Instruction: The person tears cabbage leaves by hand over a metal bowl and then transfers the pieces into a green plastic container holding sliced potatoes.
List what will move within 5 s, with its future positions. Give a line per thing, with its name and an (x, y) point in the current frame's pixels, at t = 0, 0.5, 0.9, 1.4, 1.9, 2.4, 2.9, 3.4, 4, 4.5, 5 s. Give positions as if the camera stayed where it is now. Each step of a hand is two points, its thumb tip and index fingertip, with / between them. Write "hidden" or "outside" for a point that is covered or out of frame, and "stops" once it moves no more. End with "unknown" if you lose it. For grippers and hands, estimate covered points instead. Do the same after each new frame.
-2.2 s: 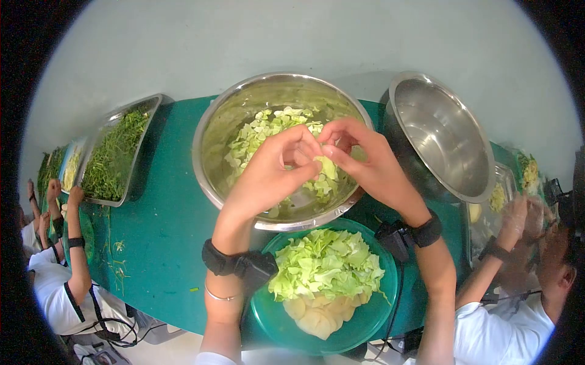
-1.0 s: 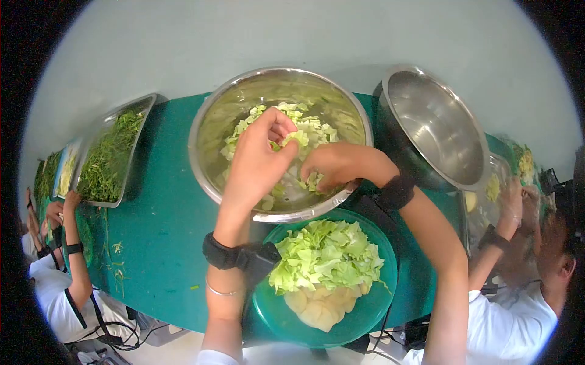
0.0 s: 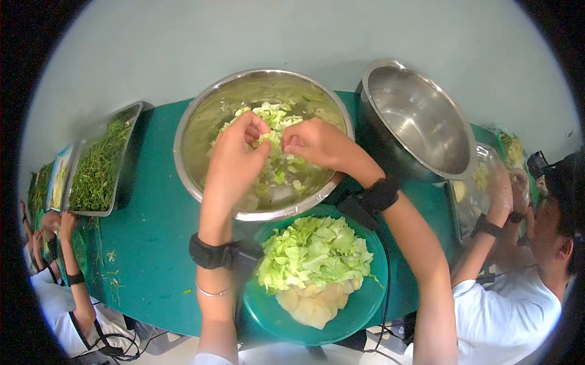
left hand: (265, 142)/(261, 132) (268, 144)/(266, 135) (268, 145)/(265, 135) (269, 145)/(266, 136) (265, 141)/(261, 130) (263, 135)/(264, 124) (275, 136)/(274, 127) (270, 138)/(264, 126) (263, 136)/(255, 127) (271, 136)/(264, 126) (278, 135)/(272, 125)
right hand: (290, 149)/(291, 145) (293, 143)/(288, 143) (303, 155)/(295, 149) (305, 163)/(301, 156) (285, 167)/(284, 161) (283, 147)/(282, 143) (286, 139)/(286, 136) (283, 134)/(284, 131) (283, 131)/(285, 131) (284, 133)/(285, 129) (282, 130)/(286, 125)

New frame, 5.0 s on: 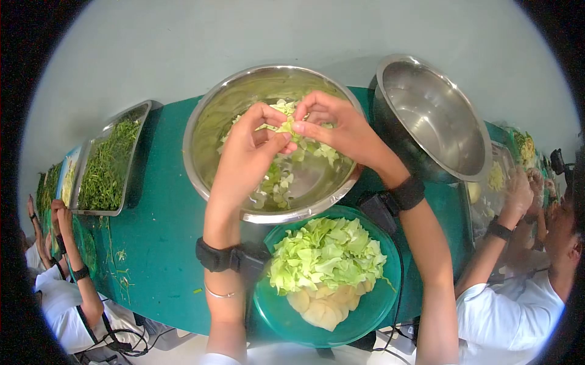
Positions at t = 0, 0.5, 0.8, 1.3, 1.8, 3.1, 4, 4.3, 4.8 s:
right hand: (295, 129)/(299, 123) (296, 128)/(300, 126) (299, 127)/(295, 123) (314, 169)/(304, 160) (311, 182)/(309, 173) (298, 163)/(294, 152) (297, 139)/(291, 132) (300, 132)/(295, 115) (296, 140)/(283, 122)

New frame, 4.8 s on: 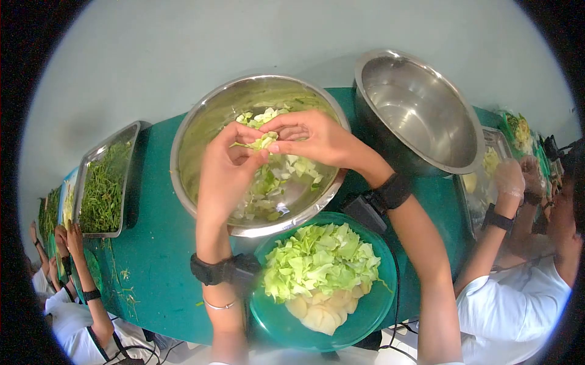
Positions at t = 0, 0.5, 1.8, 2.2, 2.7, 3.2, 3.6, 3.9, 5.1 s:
bunch of torn cabbage pieces: (263, 142) (267, 144) (287, 155) (306, 162) (319, 262) (306, 258) hidden hidden hidden
left hand: (267, 153)/(260, 137) (264, 155)/(254, 132) (249, 151)/(248, 131) (250, 151)/(251, 132) (250, 150)/(252, 129) (250, 149)/(253, 130) (249, 149)/(254, 130) (248, 148)/(252, 130) (274, 159)/(266, 146)
right hand: (273, 152)/(260, 135) (276, 153)/(268, 139) (296, 167)/(288, 154) (312, 170)/(303, 159) (326, 270)/(316, 256) (316, 262)/(309, 247) (316, 271)/(313, 253) (309, 167)/(302, 157) (285, 165)/(272, 150)

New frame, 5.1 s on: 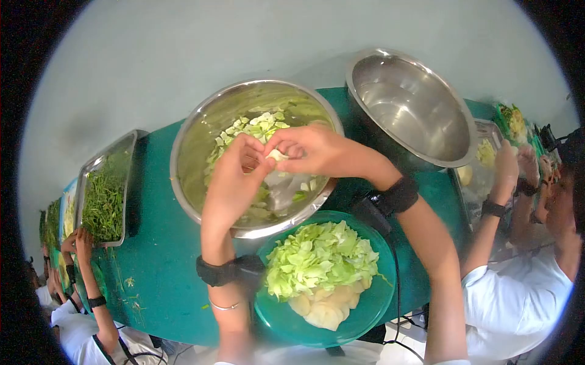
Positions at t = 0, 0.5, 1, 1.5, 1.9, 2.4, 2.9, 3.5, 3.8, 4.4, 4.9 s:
bunch of pale cabbage pieces: (277, 154) (270, 155) (268, 152) (259, 153) (260, 153) (259, 156) (268, 156) (264, 149) stops
left hand: (271, 163)/(263, 150) (263, 156)/(255, 145) (267, 157)/(257, 141) (263, 158)/(256, 145) (263, 160)/(256, 146) (262, 161)/(253, 150) (266, 164)/(260, 152) (265, 161)/(252, 144) (261, 161)/(252, 137) (255, 159)/(249, 138) (257, 155)/(252, 142)
right hand: (282, 168)/(269, 154) (281, 167)/(266, 150) (278, 166)/(265, 148) (299, 169)/(282, 164) (311, 172)/(294, 169) (282, 166)/(275, 157) (273, 150)/(271, 141) (271, 154)/(260, 146) (272, 151)/(262, 142) (271, 160)/(260, 144) (273, 152)/(263, 142)

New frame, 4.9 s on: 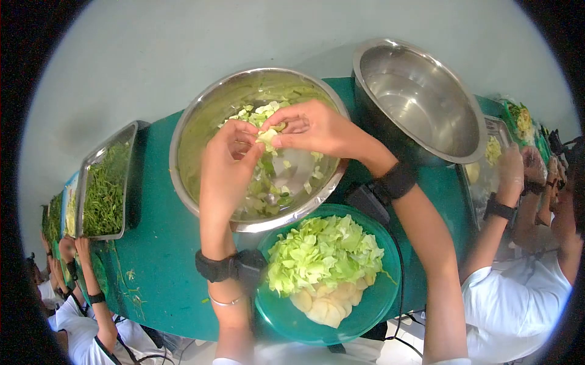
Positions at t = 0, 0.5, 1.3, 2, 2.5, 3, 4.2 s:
bunch of pale cabbage pieces: (269, 137) (295, 157) (293, 157) (332, 267) (326, 251) hidden hidden
right hand: (276, 143)/(266, 132) (300, 157)/(292, 151) (296, 162)/(287, 154) (338, 273)/(327, 261) (334, 254)/(322, 241) (311, 181)/(300, 175) (287, 160)/(273, 139)

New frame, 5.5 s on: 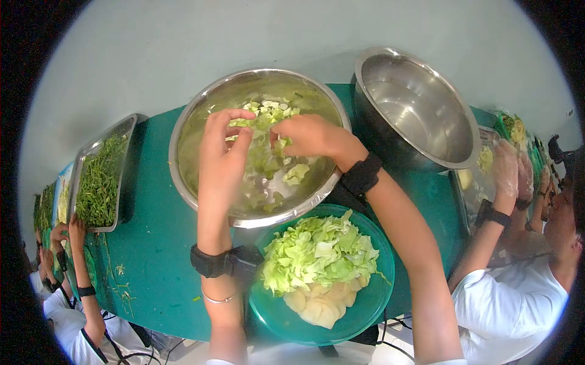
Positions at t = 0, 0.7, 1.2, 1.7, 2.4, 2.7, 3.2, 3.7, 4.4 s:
right hand: (288, 154)/(276, 142) (289, 165)/(278, 149) (288, 163)/(276, 135) (291, 177)/(278, 165) (289, 163)/(279, 155) (283, 144)/(269, 132) (289, 170)/(278, 161) (277, 137)/(267, 132) (285, 156)/(279, 146)

